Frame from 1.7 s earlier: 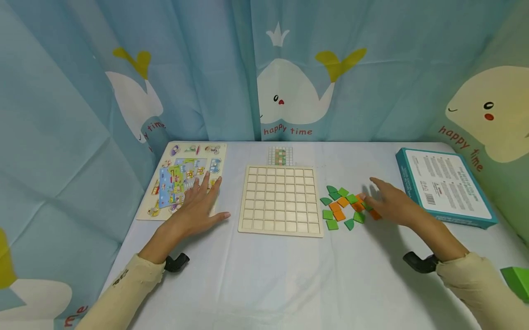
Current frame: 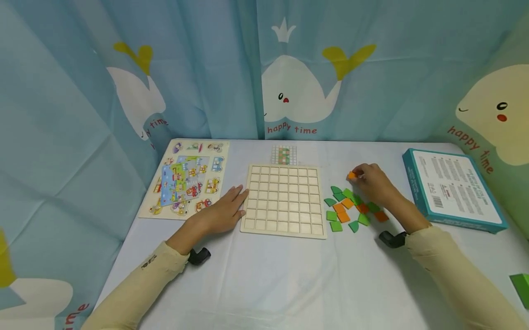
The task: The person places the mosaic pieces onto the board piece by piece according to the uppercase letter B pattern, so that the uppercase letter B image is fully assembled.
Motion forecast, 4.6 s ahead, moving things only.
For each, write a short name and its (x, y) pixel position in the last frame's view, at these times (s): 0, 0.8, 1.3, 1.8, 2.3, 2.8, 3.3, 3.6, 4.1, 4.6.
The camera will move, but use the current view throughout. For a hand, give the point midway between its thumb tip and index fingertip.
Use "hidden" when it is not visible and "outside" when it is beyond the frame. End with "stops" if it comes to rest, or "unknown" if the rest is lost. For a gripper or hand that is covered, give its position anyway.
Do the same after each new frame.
orange square tile: (351, 176) (279, 174) (273, 178) stops
green square tile: (348, 192) (348, 192) (348, 192) (348, 191) (348, 190) (347, 184) (345, 179) (334, 173) (301, 174) (284, 179)
right hand: (363, 177) (290, 176) (284, 180) (323, 173) (359, 188) (357, 185) (356, 179) (345, 173) (312, 173) (294, 180)

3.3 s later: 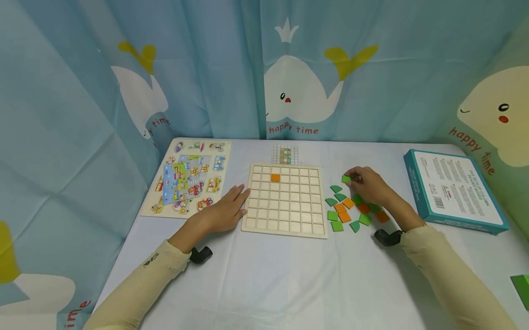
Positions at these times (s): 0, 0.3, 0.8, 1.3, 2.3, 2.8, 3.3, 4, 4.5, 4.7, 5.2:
green square tile: (346, 180) (335, 174) (302, 174) (285, 179) stops
teal quarter-circle tile: (336, 188) (336, 188) (336, 188) (336, 188) (335, 188) (335, 181) (334, 180) (312, 177) (298, 178) (295, 179) (293, 180)
right hand: (357, 179) (346, 173) (314, 173) (296, 180) (345, 187) (344, 182) (344, 180) (322, 177) (307, 181) (305, 180) (311, 179)

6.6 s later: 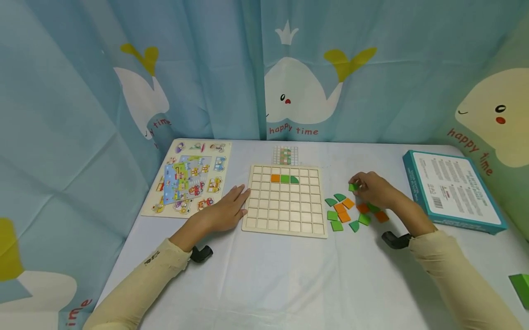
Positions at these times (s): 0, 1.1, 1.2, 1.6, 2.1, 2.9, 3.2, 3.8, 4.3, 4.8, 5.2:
green square tile: (353, 187) (302, 179) (294, 181) (278, 185) stops
orange square tile: (348, 204) (348, 204) (348, 204) (348, 204) (348, 204) (348, 204) (348, 202) (352, 190) (337, 181) (305, 185) (295, 187)
right hand: (362, 189) (314, 179) (305, 182) (288, 188) (287, 190) (353, 191) (357, 202) (363, 191) (349, 181) (316, 185) (306, 191)

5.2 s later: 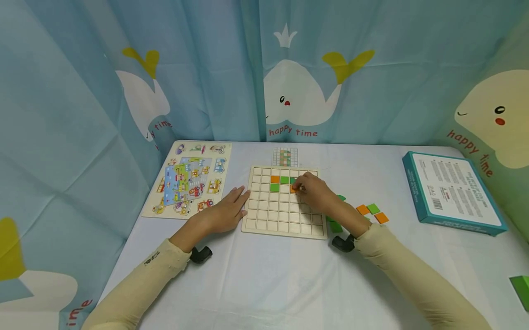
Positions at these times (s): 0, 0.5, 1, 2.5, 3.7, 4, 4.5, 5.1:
orange square tile: (363, 210) (363, 210) (363, 210) (352, 190) (279, 194) (274, 195) stops
right hand: (306, 192) (310, 191) (358, 193) (362, 191) (290, 196) (285, 199) (292, 200) (368, 202)

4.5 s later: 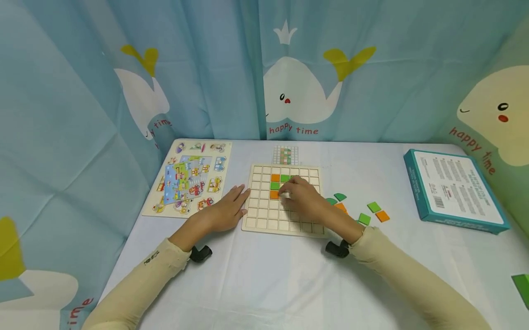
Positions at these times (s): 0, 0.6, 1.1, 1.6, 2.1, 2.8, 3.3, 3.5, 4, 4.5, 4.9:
green square tile: (374, 207) (374, 205) (374, 203) (365, 198) (338, 187) (288, 194) stops
right hand: (292, 198) (369, 201) (385, 205) (377, 199) (349, 188) (299, 197) (296, 200) (299, 199) (342, 191) (351, 195) (353, 197)

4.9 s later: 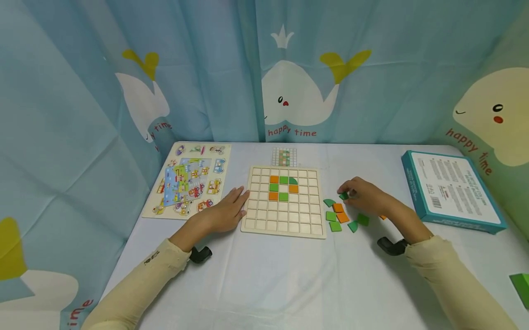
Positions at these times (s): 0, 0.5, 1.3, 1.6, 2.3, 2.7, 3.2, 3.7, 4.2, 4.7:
teal quarter-circle tile: (344, 195) (343, 193) (326, 188) (306, 192) (294, 195) stops
right hand: (351, 198) (350, 196) (333, 192) (315, 195) (303, 200) (305, 198) (343, 192) (341, 217) (338, 210) (339, 209)

